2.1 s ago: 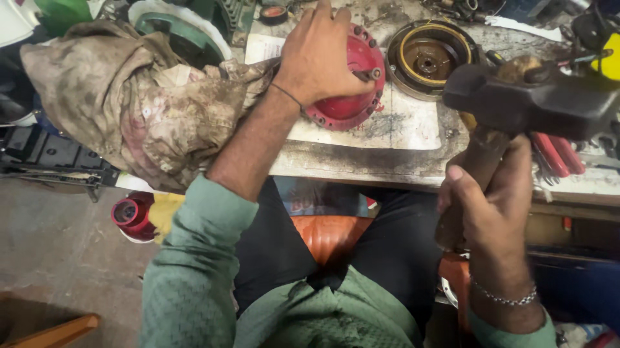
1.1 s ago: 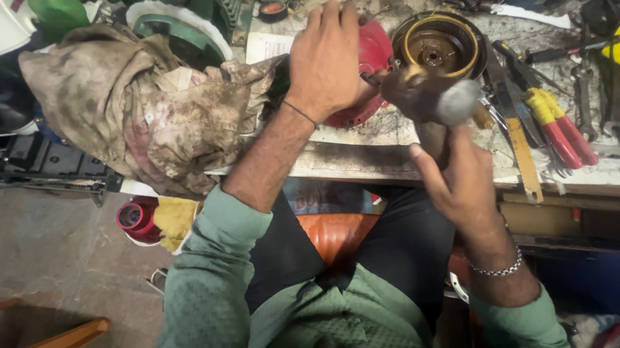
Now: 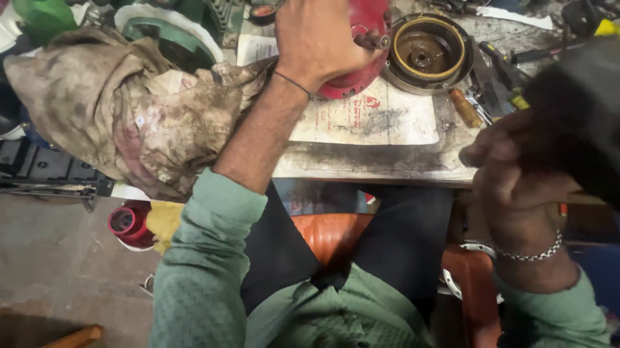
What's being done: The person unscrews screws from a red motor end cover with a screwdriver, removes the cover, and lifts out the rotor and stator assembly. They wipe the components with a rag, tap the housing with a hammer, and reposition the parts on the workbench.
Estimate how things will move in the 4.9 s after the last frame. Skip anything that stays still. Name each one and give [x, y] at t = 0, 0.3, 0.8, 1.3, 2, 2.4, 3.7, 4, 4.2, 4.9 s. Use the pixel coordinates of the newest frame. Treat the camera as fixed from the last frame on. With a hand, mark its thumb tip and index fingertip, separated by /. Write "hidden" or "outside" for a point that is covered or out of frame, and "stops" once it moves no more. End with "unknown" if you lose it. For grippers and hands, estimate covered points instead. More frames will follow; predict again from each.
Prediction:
red motor housing with shaft and copper stator: [351, 43] [362, 42] [360, 40] [368, 40] [367, 42] [377, 37] [406, 11] [399, 22] [371, 17] [377, 62]
heavy hammer with wooden handle: [576, 126] [505, 102] [584, 154] [546, 114] [575, 171] [585, 168] [479, 83] [498, 97] [572, 126] [596, 66]
left hand: [381, 40]/[345, 10] [390, 39]/outside [378, 36]/[350, 12] [383, 43]/outside [392, 36]/[363, 14] [396, 30]/[372, 12] [398, 36]/[388, 3] [398, 17]/[384, 4] [390, 17]/outside [407, 53]/outside
right hand: [464, 141]/[486, 113] [463, 141]/[485, 120] [479, 139]/[501, 106] [462, 140]/[484, 110] [527, 141]/[529, 135] [494, 152]/[514, 131] [466, 132]/[491, 104] [467, 132]/[469, 94] [475, 141]/[491, 115] [549, 111]/[571, 97]

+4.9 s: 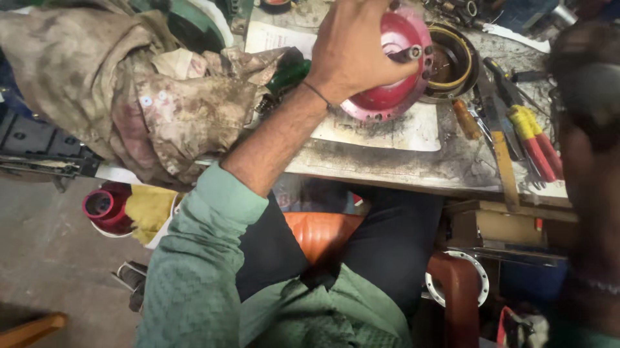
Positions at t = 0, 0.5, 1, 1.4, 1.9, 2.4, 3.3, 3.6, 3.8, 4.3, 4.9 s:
red motor housing with shaft and copper stator: [384, 66] [370, 91] [369, 109] [365, 108] [362, 107] [364, 105] [387, 120] stops
heavy hammer with wooden handle: [591, 92] [566, 87] [532, 89] stops
left hand: [414, 60]/outside [393, 84]/[375, 25] [385, 105]/[384, 57] [375, 103]/[377, 88] [374, 95]/[356, 81] [358, 93]/[358, 65] [350, 77]/[364, 71] [343, 74]/[356, 63] [343, 73]/[355, 63] [349, 72]/[350, 69] [376, 117]/[344, 74]
right hand: [542, 131]/[563, 120] [558, 98]/[560, 86] [366, 159]/[409, 84] [357, 158]/[401, 92] [351, 171]/[403, 90] [358, 167]/[414, 93] [367, 175]/[454, 111] [370, 175]/[455, 110] [370, 175]/[453, 111] [370, 175]/[455, 109] [373, 173]/[457, 105]

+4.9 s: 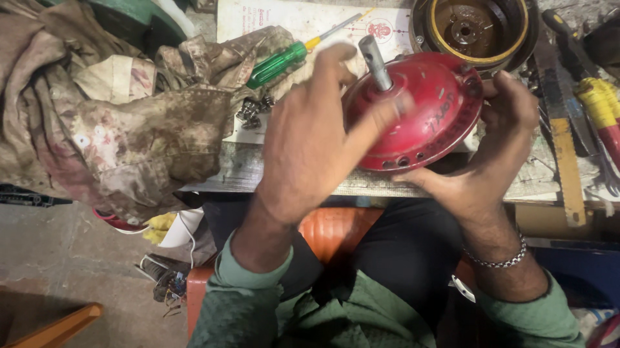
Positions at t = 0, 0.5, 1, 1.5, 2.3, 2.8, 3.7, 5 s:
red motor housing with shaft and copper stator: [413, 111] [410, 99] [412, 77] [395, 106] [387, 102] [385, 101] [388, 100] [373, 99]
left hand: [395, 112]/[350, 56] [389, 138]/[376, 92] [371, 91]/[365, 70] [359, 70]/[346, 46] [374, 162]/[380, 60] [388, 156]/[358, 66] [396, 155]/[388, 58] [359, 139]/[354, 116]
right hand: [392, 173]/[505, 86] [439, 130]/[498, 70] [464, 103]/[482, 85] [467, 106]/[477, 92] [445, 119]/[462, 76] [442, 121]/[462, 76] [440, 123]/[462, 78] [425, 131]/[445, 88]

